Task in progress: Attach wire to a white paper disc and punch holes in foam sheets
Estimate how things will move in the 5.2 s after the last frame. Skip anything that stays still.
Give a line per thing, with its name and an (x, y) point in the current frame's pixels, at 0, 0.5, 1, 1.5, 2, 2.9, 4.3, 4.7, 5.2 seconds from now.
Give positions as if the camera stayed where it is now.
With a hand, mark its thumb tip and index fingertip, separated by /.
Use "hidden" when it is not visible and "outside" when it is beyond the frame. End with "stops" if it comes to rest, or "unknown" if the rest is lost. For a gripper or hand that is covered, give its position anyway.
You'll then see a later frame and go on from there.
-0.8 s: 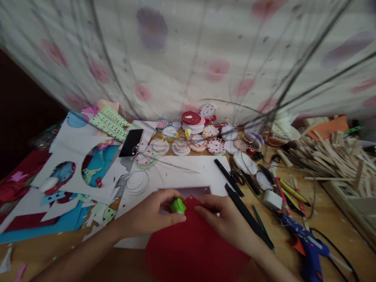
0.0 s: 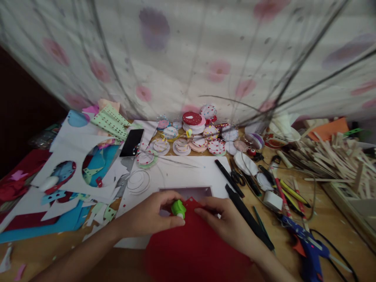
green craft hole punch: (179, 208) (178, 210) (178, 210) (178, 208) (179, 208) (181, 212) (176, 206) (179, 216) (179, 216)
red foam sheet: (194, 246) (194, 248) (193, 247) (193, 246) (193, 246) (204, 256) (201, 251) (198, 255) (197, 257)
left hand: (183, 222)/(185, 205) (185, 224)/(187, 207) (187, 224)/(185, 209) (185, 221)/(185, 204) (187, 218)/(185, 209) (185, 226)/(188, 211) (184, 216)/(181, 208) (187, 234)/(186, 214) (187, 228)/(180, 221)
right hand: (197, 210)/(196, 219) (197, 209)/(195, 219) (196, 209)/(195, 220) (197, 208)/(194, 218) (195, 208)/(195, 216) (202, 218)/(199, 224) (193, 211)/(192, 218) (190, 216)/(187, 225) (189, 219)/(187, 227)

